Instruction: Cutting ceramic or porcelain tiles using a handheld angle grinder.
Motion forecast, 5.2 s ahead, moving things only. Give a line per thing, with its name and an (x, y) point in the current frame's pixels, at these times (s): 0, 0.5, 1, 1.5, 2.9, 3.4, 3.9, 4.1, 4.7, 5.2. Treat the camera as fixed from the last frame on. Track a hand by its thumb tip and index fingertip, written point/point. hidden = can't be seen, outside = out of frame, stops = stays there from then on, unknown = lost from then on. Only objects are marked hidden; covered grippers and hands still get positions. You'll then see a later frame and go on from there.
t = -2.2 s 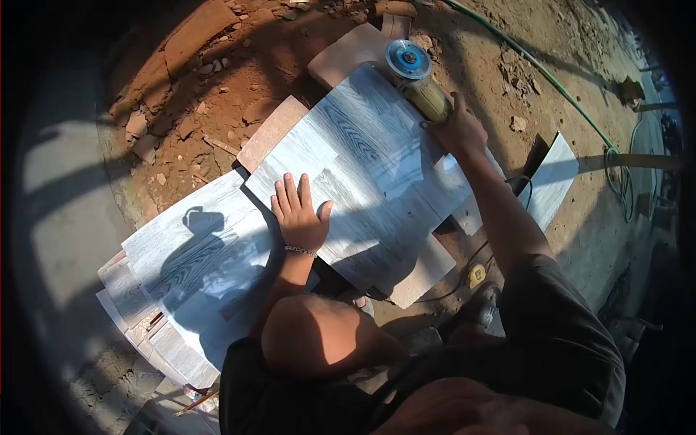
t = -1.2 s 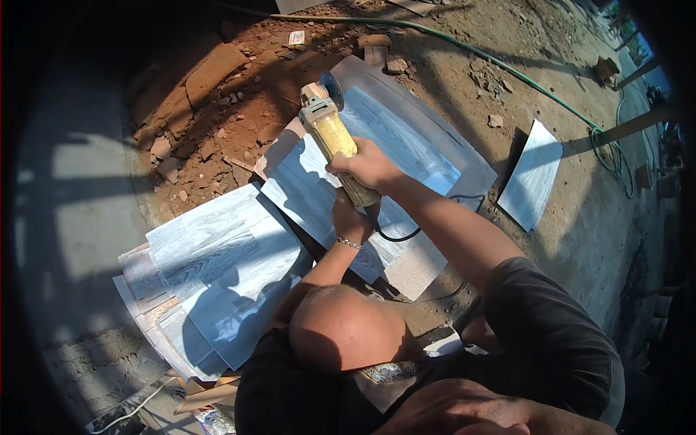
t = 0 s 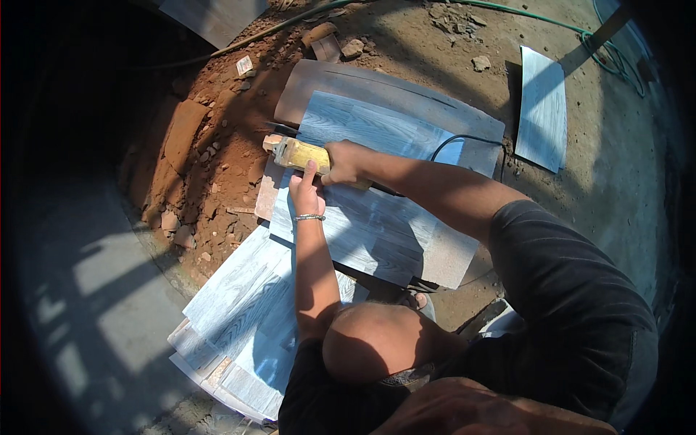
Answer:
yellow angle grinder: (303, 156) (310, 161) (306, 160) (306, 161) (316, 164) (323, 168) (335, 172) (340, 173) (354, 177) (364, 180)
left hand: (309, 161)/(309, 156) (314, 166)/(314, 161) (315, 167)/(314, 162) (313, 167)/(312, 162) (323, 172)/(322, 167) (331, 175)/(331, 170) (342, 179)/(344, 174) (346, 181)/(348, 176) (370, 251)/(332, 205) (370, 250)/(333, 205)
right hand: (325, 183)/(329, 160) (328, 188)/(330, 166) (327, 188)/(330, 168) (326, 189)/(331, 168) (337, 194)/(342, 175) (346, 196)/(353, 177) (360, 200)/(365, 181) (366, 201)/(370, 183) (379, 205)/(383, 186) (389, 209)/(393, 186)

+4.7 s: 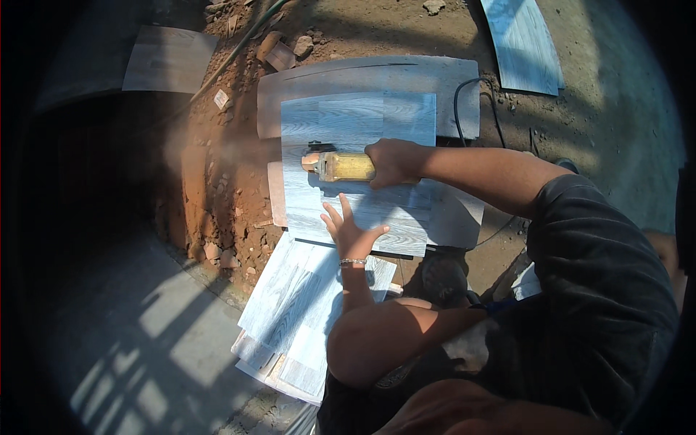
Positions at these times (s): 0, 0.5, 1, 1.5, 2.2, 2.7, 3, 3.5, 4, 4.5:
yellow angle grinder: (346, 166) (356, 166) (368, 167) (378, 167) (391, 169) (400, 169) (405, 169) (414, 169) (429, 170) (439, 172)
right hand: (377, 185)/(379, 164) (386, 186)/(387, 162) (400, 190)/(399, 164) (410, 192)/(408, 164) (422, 193)/(419, 167) (433, 191)/(428, 170) (435, 191)/(432, 170) (447, 194)/(439, 171) (462, 196)/(460, 175) (472, 198)/(468, 175)

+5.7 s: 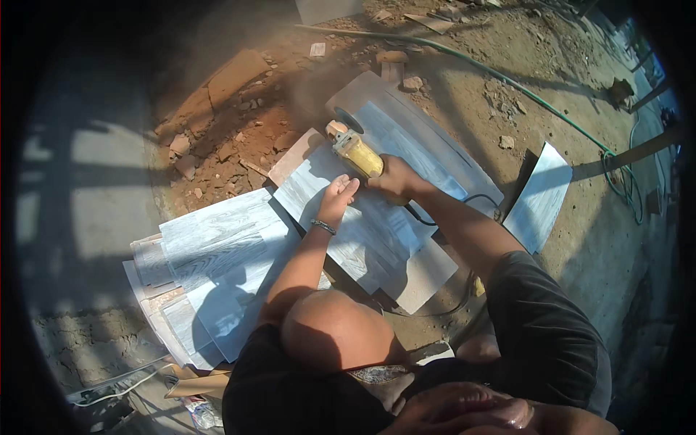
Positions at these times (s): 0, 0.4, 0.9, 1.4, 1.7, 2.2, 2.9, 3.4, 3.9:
yellow angle grinder: (359, 154) (339, 150) (337, 149) (338, 150) (342, 151) (364, 175) (339, 149) (346, 156) (345, 155)
left hand: (359, 187)/(350, 181) (347, 164)/(343, 164) (340, 162)/(338, 162) (348, 208)/(334, 197) (411, 398)/(409, 385) (372, 274)/(411, 313) (320, 168)/(321, 171) (329, 244)/(336, 188) (332, 244)/(329, 187)
right hand: (374, 189)/(380, 173) (350, 177)/(357, 162) (345, 179)/(350, 164) (347, 178)/(355, 168) (350, 176)/(359, 161) (349, 172)/(352, 162) (342, 176)/(352, 169) (350, 184)/(359, 179) (347, 181)/(357, 179)

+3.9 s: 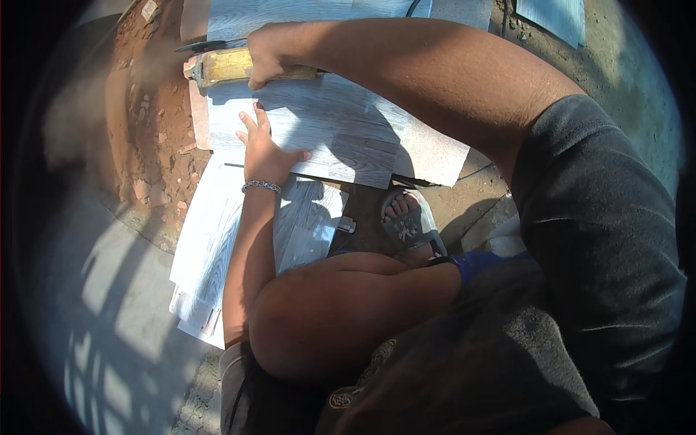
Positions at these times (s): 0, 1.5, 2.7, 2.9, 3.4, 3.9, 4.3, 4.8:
yellow angle grinder: (229, 66) (267, 63) (300, 63) (304, 64) (330, 65) (341, 67) (350, 68) (373, 70)
right hand: (257, 88)/(272, 71) (302, 87)/(312, 62) (343, 90)/(348, 62) (346, 91)/(352, 62) (374, 98)/(374, 65) (383, 97)/(381, 66) (391, 101)/(388, 72) (414, 107)/(418, 86)

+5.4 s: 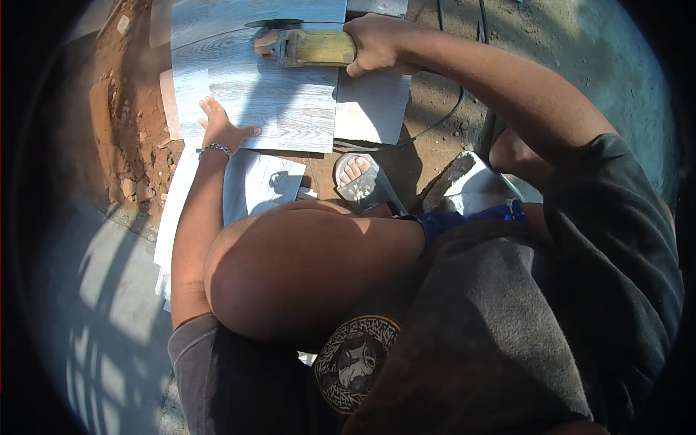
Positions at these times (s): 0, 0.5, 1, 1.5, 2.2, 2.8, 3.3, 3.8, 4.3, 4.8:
yellow angle grinder: (315, 48) (326, 48) (363, 51) (378, 53) (343, 48) (370, 49) (348, 48) (360, 50) (365, 50) outside
narrow grey wood-grain tile strip: hidden hidden hidden hidden hidden hidden hidden (258, 8) (258, 8) outside
left hand: (259, 130)/(208, 99) (257, 131)/(208, 98) (255, 131)/(207, 98) (254, 130)/(207, 97) (256, 130)/(209, 97) (255, 129)/(207, 97) (255, 130)/(207, 97) (256, 131)/(209, 97) (258, 129)/(209, 98) (234, 22)/outside
right hand: (354, 72)/(347, 47) (363, 74)/(360, 49) (402, 79)/(396, 52) (415, 81)/(409, 54) (382, 76)/(379, 54) (407, 78)/(402, 54) (385, 74)/(384, 49) (397, 79)/(395, 52) (404, 80)/(401, 54) (486, 74)/(497, 70)

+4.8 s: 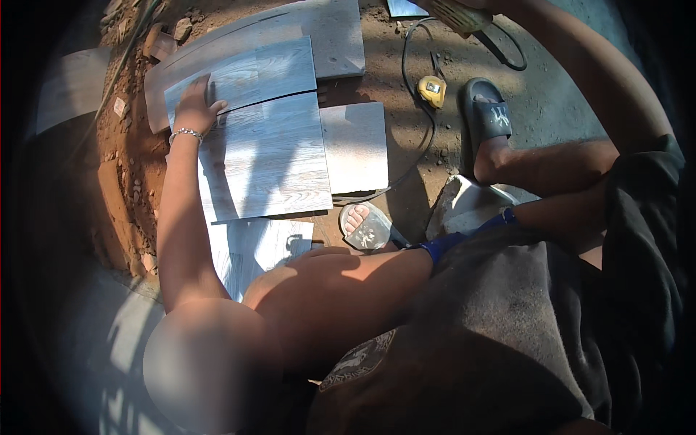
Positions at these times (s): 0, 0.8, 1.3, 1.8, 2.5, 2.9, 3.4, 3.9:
yellow angle grinder: (455, 13) (558, 1) outside outside outside (465, 2) (191, 128) (191, 149)
narrow grey wood-grain tile strip: (246, 76) (210, 55) (125, 266) (181, 308) hidden hidden hidden hidden
left hand: (222, 103)/(207, 78) (177, 75)/(170, 70) (117, 274)/(120, 281) (184, 308)/(189, 312) (313, 272)/(301, 273) (327, 245)/(287, 230) (284, 193)/(226, 168) (286, 197)/(232, 173)
right hand: (446, 101)/(457, 92) (489, 172)/(490, 167) (488, 178)/(489, 170) (489, 173)/(490, 163) (488, 111)/(492, 105) outside (219, 142)/(222, 119) (216, 158)/(219, 139)

